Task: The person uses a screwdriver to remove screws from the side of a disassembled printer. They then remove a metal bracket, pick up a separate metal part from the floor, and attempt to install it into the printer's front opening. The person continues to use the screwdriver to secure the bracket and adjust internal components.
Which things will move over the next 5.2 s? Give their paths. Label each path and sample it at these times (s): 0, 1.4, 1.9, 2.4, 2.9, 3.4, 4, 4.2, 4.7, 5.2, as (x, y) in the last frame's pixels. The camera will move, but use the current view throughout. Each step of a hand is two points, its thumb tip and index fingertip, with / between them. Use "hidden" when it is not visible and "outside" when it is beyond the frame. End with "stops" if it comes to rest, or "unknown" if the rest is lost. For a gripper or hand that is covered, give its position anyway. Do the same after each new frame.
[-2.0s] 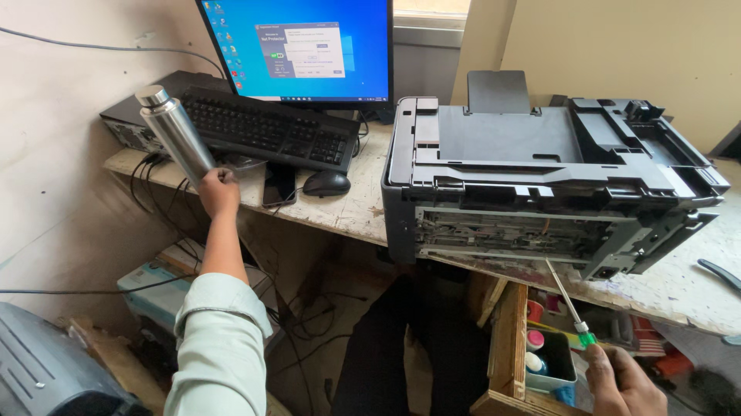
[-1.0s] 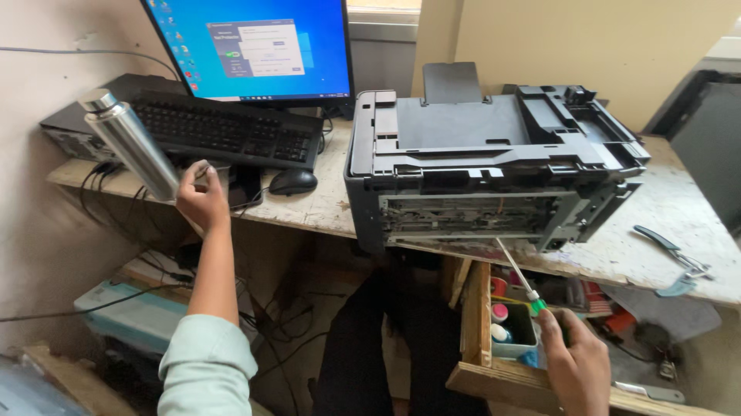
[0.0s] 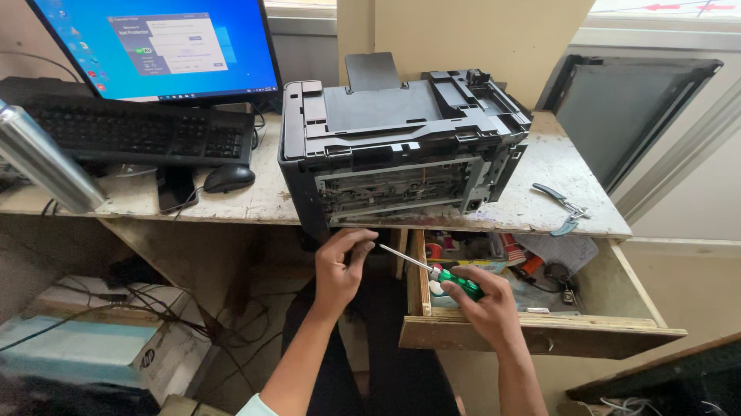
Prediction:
green-handled screwdriver: (437, 272) (465, 253) (462, 256) (407, 272) (402, 273) (402, 273) (400, 273) (398, 276) (353, 254) (348, 244)
small screw: (376, 243) hidden hidden (354, 234) (349, 238) (348, 242) (346, 242) (346, 244) (338, 197) (331, 191)
left hand: (374, 244)/(380, 235) (278, 166)/(292, 170) (291, 203)/(299, 205) (356, 238)/(359, 227) (350, 238)/(356, 232) (349, 243)/(355, 239) (346, 243)/(351, 237) (346, 245)/(351, 238) (333, 206)/(348, 200) (329, 203)/(344, 202)
right hand: (444, 285)/(452, 271) (470, 262)/(475, 260) (463, 267)/(472, 261) (409, 283)/(413, 267) (405, 285)/(410, 268) (405, 287)/(408, 269) (404, 285)/(408, 266) (401, 289)/(407, 269) (359, 265)/(345, 258) (352, 254)/(340, 245)

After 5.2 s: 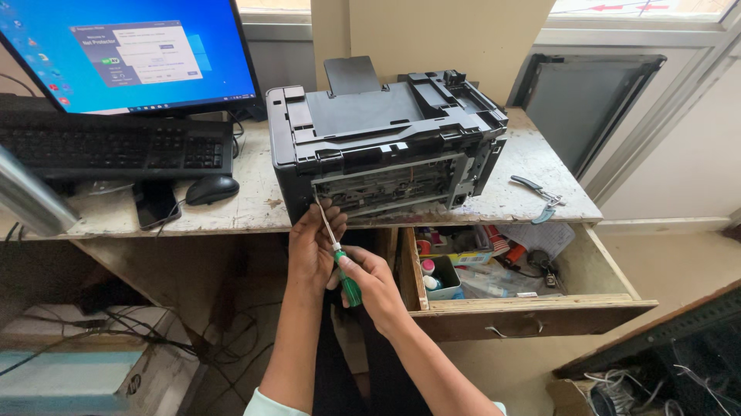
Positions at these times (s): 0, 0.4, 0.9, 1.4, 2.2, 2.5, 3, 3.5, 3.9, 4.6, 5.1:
left hand: (313, 208)/(328, 206) (312, 208)/(327, 206) (314, 208)/(329, 205) (313, 209)/(324, 211) (315, 212)/(326, 211) (311, 210)/(328, 213) (313, 209)/(325, 209) (317, 207)/(322, 211) (284, 181)/(279, 156) (303, 166)/(313, 148) (303, 169)/(311, 153)
right hand: (342, 256)/(328, 249) (341, 256)/(327, 250) (344, 245)/(319, 247) (337, 251)/(322, 269) (334, 249)/(315, 258) (332, 251)/(312, 258) (329, 252)/(311, 260) (336, 248)/(324, 261) (332, 252)/(323, 268) (336, 240)/(324, 251) (332, 246)/(332, 256)

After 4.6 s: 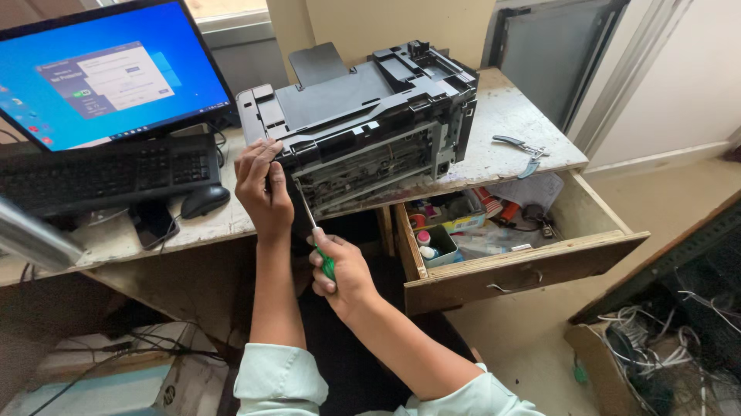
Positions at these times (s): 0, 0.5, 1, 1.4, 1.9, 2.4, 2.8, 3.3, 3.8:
right hand: (321, 229)/(311, 242) (318, 235)/(320, 246) (321, 235)/(313, 244) (329, 231)/(317, 240) (319, 232)/(326, 239) (329, 228)/(313, 239) (320, 226)/(316, 225) (334, 219)/(319, 225) (317, 239)/(319, 221)

